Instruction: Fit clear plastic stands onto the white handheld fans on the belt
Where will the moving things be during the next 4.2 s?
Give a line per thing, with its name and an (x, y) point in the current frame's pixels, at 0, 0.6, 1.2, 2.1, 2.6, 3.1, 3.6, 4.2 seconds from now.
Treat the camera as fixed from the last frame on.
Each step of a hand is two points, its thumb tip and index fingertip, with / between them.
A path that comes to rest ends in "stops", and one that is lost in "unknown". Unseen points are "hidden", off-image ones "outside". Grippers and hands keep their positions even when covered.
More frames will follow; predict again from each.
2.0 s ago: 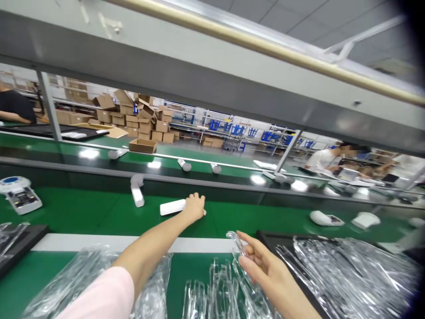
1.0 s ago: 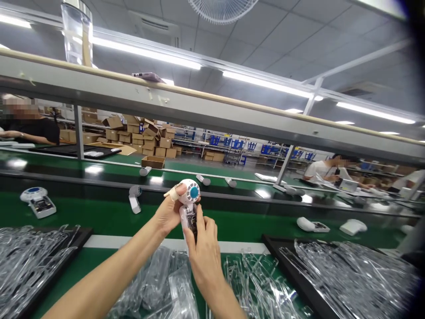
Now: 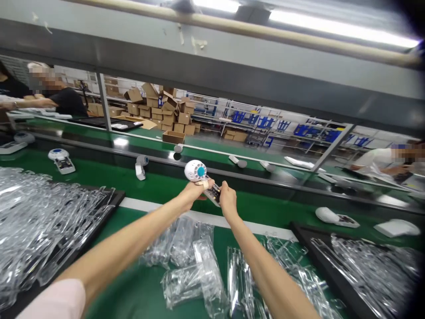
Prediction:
white handheld fan: (203, 181) (64, 165) stops
clear plastic stand: (212, 192) (65, 171) stops
clear plastic bag: (158, 244) (158, 244) (130, 240) (74, 216) (3, 229) (23, 224) (27, 244) (78, 235)
clear plastic bag: (183, 241) (183, 241) (183, 241) (183, 241) (183, 241) (183, 241) (183, 241) (166, 243)
left hand: (214, 184)/(210, 184) (157, 217)/(156, 213) (146, 209)/(152, 208) (111, 194)/(111, 199) (109, 185)/(102, 188) (113, 182)/(102, 187) (119, 211)/(132, 175) (136, 204)/(138, 208)
right hand: (225, 182)/(218, 192) (189, 208)/(190, 206) (172, 216)/(170, 220) (126, 198)/(121, 206) (122, 185)/(122, 197) (131, 184)/(129, 195) (121, 189)/(117, 199) (157, 242)/(165, 215)

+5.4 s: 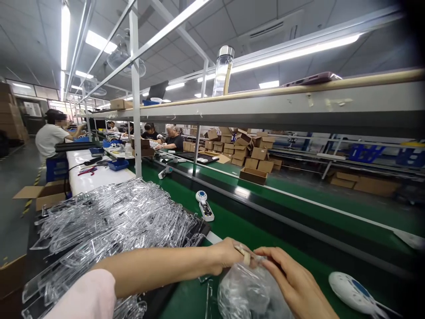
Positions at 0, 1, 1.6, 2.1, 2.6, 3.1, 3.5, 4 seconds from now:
clear plastic bag: (239, 291) (221, 266) (206, 266) (239, 294) (242, 308) outside outside (262, 316)
clear plastic bag: (269, 297) (290, 290) (265, 282) (277, 289) hidden hidden hidden hidden
left hand: (259, 272)/(253, 265) (246, 226)/(243, 227) (247, 227)/(243, 216) (279, 269)/(270, 255) (286, 302)/(279, 297) outside (325, 307)/(306, 299) (337, 316)/(320, 305)
right hand: (261, 256)/(253, 257) (277, 247)/(283, 258) (261, 246)/(263, 254) (250, 229)/(250, 236) outside outside outside (359, 305)/(357, 315)

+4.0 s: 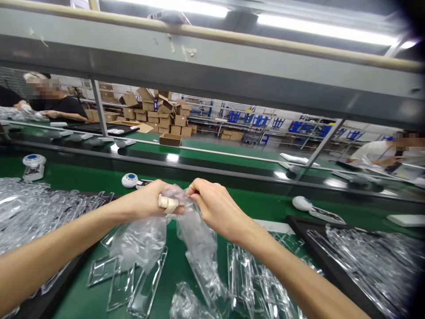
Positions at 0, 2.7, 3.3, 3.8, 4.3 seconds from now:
white handheld fan: (135, 182) (92, 174) (102, 158) (137, 157) (143, 151)
clear plastic stand: hidden hidden (128, 170) (142, 156) (144, 160)
right hand: (197, 198)/(193, 203) (102, 178)/(107, 174) (111, 171)/(115, 172) (142, 157)/(149, 150) (142, 162)/(153, 146)

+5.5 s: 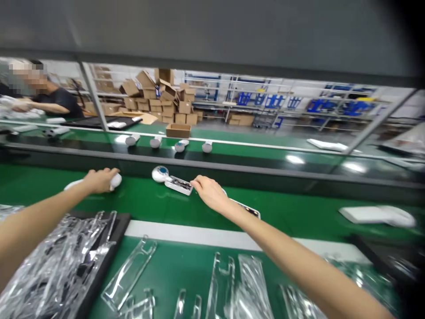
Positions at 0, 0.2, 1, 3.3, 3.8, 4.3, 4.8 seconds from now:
white handheld fan: (171, 180) (69, 190) stops
white handheld fan: (96, 183) (116, 166) (198, 203) (154, 228) stops
white handheld fan: (242, 208) (242, 208) (242, 208) (161, 181) (177, 193) (211, 194) (219, 193)
clear plastic stand: (179, 185) (76, 196) stops
clear plastic stand: (221, 285) (221, 285) (231, 218) (169, 236) stops
clear plastic stand: (188, 306) (188, 306) (188, 306) outside outside (218, 213) (237, 221)
left hand: (116, 187)/(120, 174) (128, 160)/(123, 153) (195, 159)/(194, 157) (168, 163)/(161, 159) (189, 159)/(182, 158) unknown
right hand: (194, 185)/(195, 191) (221, 230)/(230, 247) (230, 209)/(223, 184) outside/(182, 312) (207, 294)/(200, 254) (212, 210)/(222, 188) (223, 213)/(224, 184)

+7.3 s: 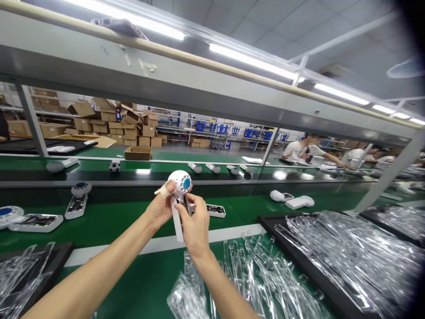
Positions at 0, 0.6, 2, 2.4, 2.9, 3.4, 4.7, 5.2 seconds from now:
white handheld fan: (180, 202) (174, 183) (128, 196) (88, 198) (88, 198) (88, 198) hidden hidden
white handheld fan: (214, 211) (214, 211) (214, 211) (160, 211) (178, 209) (174, 198) (180, 207) (122, 216)
white handheld fan: (279, 196) (279, 196) (279, 196) (279, 196) (279, 196) (279, 196) (279, 196) (253, 196)
clear plastic stand: (187, 210) (176, 196) (127, 207) (89, 203) (89, 203) (89, 203) hidden hidden
clear plastic stand: hidden hidden outside (229, 294) (189, 218) (178, 209) (174, 215) (123, 225)
clear plastic stand: hidden hidden hidden hidden hidden hidden (213, 295) (221, 271)
left hand: (178, 180)/(185, 181) (173, 169)/(178, 168) (135, 188)/(119, 192) (155, 199)/(147, 205) (184, 188)/(175, 186) (179, 182)/(171, 182) (165, 190)/(154, 187) (211, 196)/(204, 198)
right hand: (180, 202)/(184, 196) (183, 209)/(186, 188) (216, 278)/(234, 297) (233, 302)/(234, 311) (181, 223)/(188, 204) (180, 220)/(185, 197) (212, 288)/(214, 252) unknown

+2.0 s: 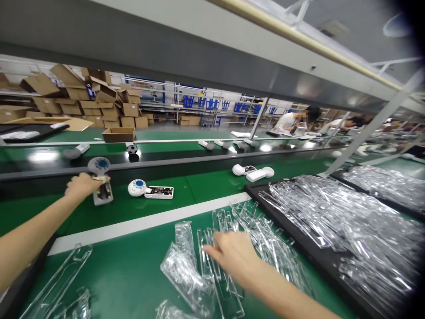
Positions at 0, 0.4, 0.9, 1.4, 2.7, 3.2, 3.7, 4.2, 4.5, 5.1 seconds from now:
white handheld fan: (100, 180) (41, 186) (41, 186) (41, 186) hidden hidden hidden hidden hidden hidden
white handheld fan: (150, 190) (141, 193) (157, 188) (150, 177) (150, 186) (74, 204) stops
white handheld fan: (242, 169) (242, 169) (242, 169) (242, 169) (242, 169) (217, 171) (292, 180) (212, 199) (214, 197) (200, 202)
clear plastic stand: (102, 191) (46, 192) (46, 192) (46, 192) hidden hidden hidden hidden hidden hidden
clear plastic stand: (224, 275) (216, 254) (171, 196) (156, 187) (154, 194) (74, 214) stops
clear plastic stand: hidden hidden hidden hidden (203, 256) (209, 237) (217, 214) (194, 198) (192, 195) (193, 201)
left hand: (115, 171)/(98, 176) (141, 180)/(133, 187) (167, 165)/(158, 165) (160, 159)/(153, 160) (150, 170)/(138, 168) (200, 172)/(194, 174) (194, 159)/(188, 159) (196, 168)/(191, 169) (196, 169)/(185, 168) (196, 182)/(189, 179)
right hand: (205, 243)/(220, 255) (220, 258)/(221, 265) (167, 200)/(174, 181) (167, 197)/(171, 175) (202, 250)/(204, 221) unknown

